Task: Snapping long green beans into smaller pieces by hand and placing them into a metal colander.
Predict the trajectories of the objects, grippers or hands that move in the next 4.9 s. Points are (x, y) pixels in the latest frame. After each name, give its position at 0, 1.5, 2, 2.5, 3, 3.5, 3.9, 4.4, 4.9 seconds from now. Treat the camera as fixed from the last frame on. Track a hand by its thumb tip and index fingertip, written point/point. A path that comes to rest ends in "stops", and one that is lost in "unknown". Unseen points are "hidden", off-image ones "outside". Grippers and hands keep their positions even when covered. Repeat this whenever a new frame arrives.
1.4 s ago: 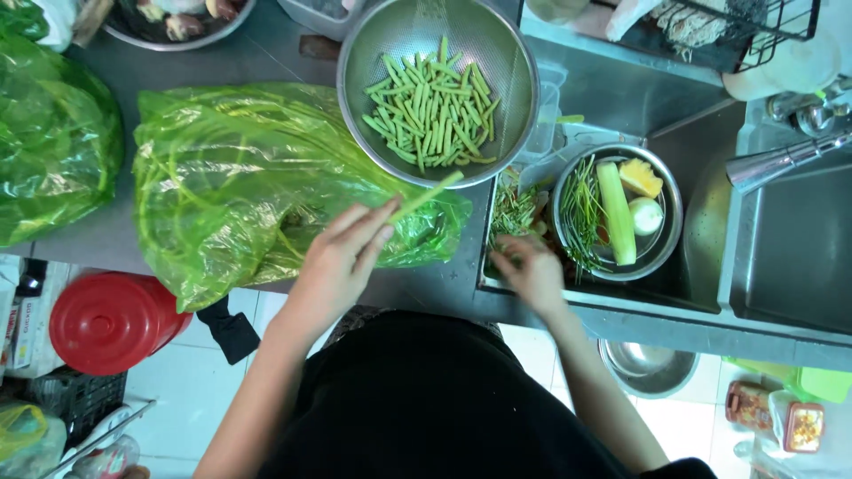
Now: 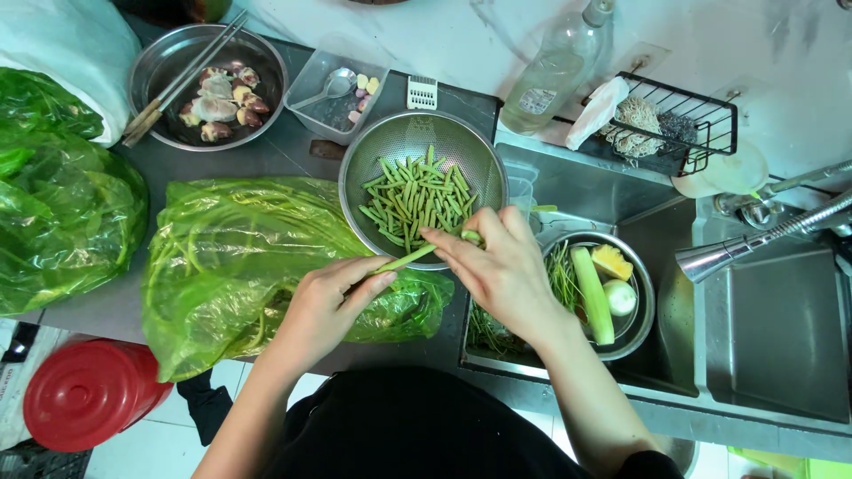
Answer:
long green bean: (410, 258) (385, 243) (394, 235) (389, 240) (406, 237) (390, 237) (379, 226) (382, 239) (392, 234)
left hand: (388, 281)/(389, 261) (378, 258)/(374, 244) (370, 265)/(370, 245) (382, 257)/(382, 239) (380, 259)/(383, 242) (376, 255)/(376, 240) (362, 255)/(366, 241) (378, 251)/(375, 236) (369, 258)/(370, 246)
right hand: (440, 258)/(428, 228) (422, 253)/(404, 223) (454, 225)/(441, 213) (424, 240)/(406, 214) (487, 190)/(476, 182) (418, 239)/(408, 222) (466, 185)/(454, 179) (415, 245)/(388, 223) (476, 208)/(457, 197)

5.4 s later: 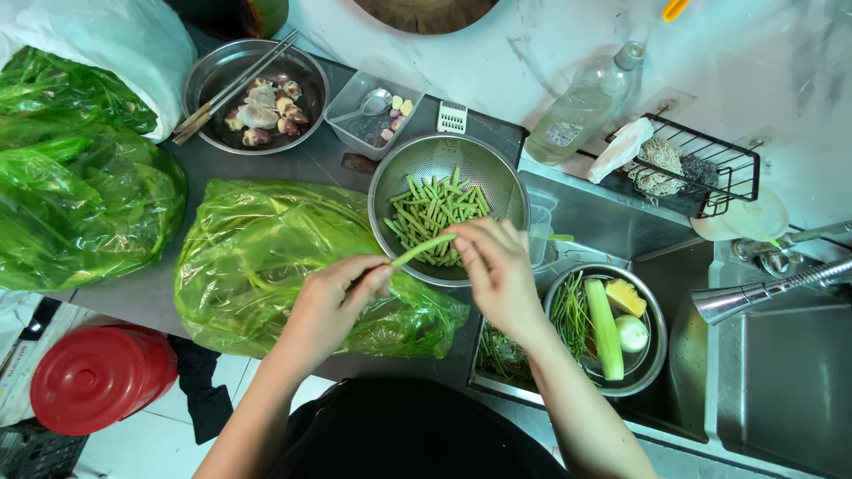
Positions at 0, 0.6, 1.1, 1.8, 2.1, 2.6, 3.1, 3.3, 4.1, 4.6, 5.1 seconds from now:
long green bean: (414, 250) (410, 233) (401, 241) (403, 245) (422, 249) (406, 253) (436, 260) (474, 259) (462, 241) (474, 249) (461, 253)
left hand: (387, 275)/(390, 262) (386, 256)/(388, 246) (398, 254)/(402, 242) (405, 254)/(408, 239) (409, 254)/(415, 261) (400, 215)/(416, 208) (429, 242)/(436, 229) (448, 258)/(457, 253) (432, 242)/(442, 233) (450, 259)/(453, 244) (440, 261)/(446, 248)
right hand: (458, 246)/(449, 232) (489, 196)/(480, 183) (441, 242)/(430, 225) (420, 258)/(402, 222) (442, 252)/(426, 237) (433, 268)/(423, 251) (461, 282)/(462, 273) (512, 273)/(505, 269) (524, 273)/(516, 256) (513, 259)/(511, 249) (502, 263)/(489, 256)

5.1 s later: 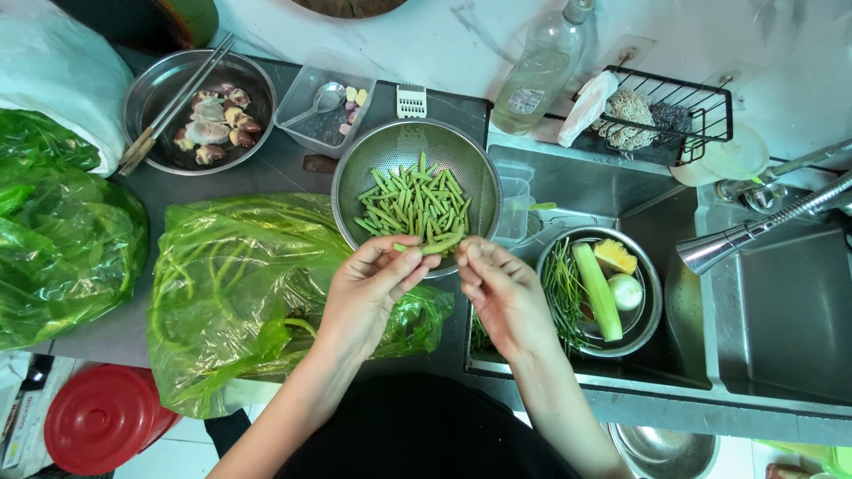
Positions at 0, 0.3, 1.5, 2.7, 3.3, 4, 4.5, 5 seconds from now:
long green bean: (433, 247) (423, 232) hidden hidden hidden hidden hidden hidden
long green bean: hidden hidden hidden hidden (424, 261) (458, 274) (408, 259) (403, 291)
left hand: (411, 260)/(416, 245) (393, 246)/(398, 236) (403, 224)/(379, 169) (313, 328)/(324, 317) (411, 271)/(411, 246) (440, 287)/(442, 267) (401, 270)/(400, 254) (404, 277)/(408, 260)
right hand: (477, 251)/(464, 245) (488, 280)/(490, 291) (483, 200)/(494, 162) (456, 237)/(446, 225) (451, 309)/(461, 269) (543, 278)/(544, 276) (505, 283)/(509, 253) (460, 282)/(451, 264)

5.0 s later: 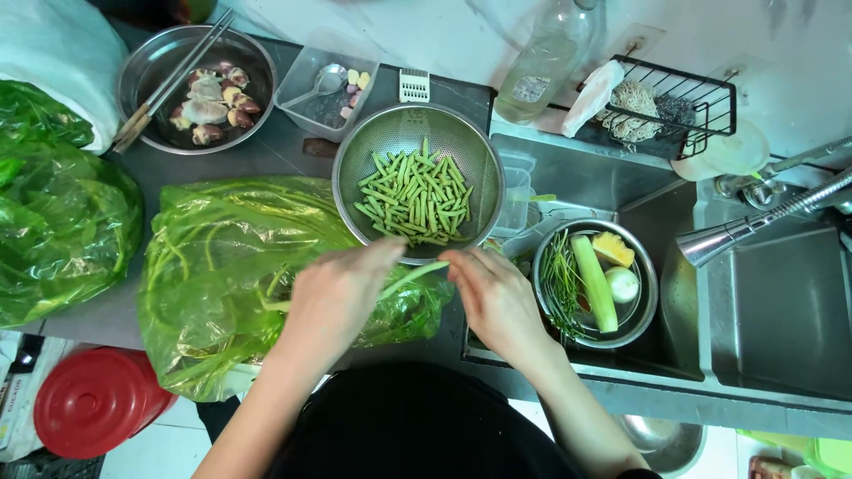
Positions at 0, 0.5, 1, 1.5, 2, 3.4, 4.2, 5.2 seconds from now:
long green bean: (398, 283) (375, 250) (380, 244) (406, 271) (414, 266) (363, 244) stops
left hand: (399, 270)/(404, 252) (462, 348)/(479, 324) (460, 340)/(471, 314) (392, 282)/(399, 260) (395, 280)/(399, 259) (355, 263)/(349, 238) (372, 259)/(361, 230) (370, 257)/(359, 231)
right hand: (456, 275)/(448, 257) (488, 263)/(479, 248) (490, 266)/(480, 251) (469, 276)/(465, 258) (511, 259)/(506, 229) (422, 250)/(411, 233) (397, 243)/(384, 219) (393, 239)/(382, 223)

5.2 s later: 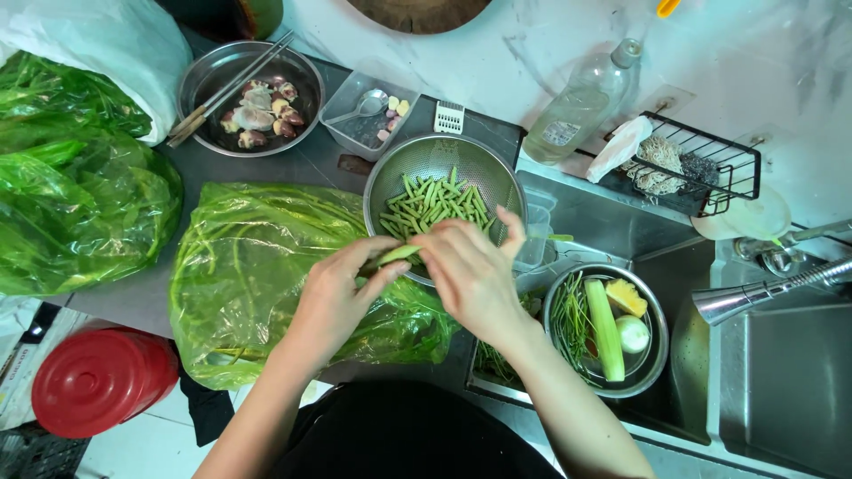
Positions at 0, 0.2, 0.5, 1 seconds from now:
long green bean: (390, 255) (394, 251) (408, 241) (404, 236)
left hand: (401, 268)/(393, 243) (377, 275)/(376, 256) (390, 262)/(392, 250) (384, 256)/(380, 243)
right hand: (424, 254)/(416, 238) (462, 235)/(456, 226) (476, 208)/(474, 198) (482, 216)/(478, 181)

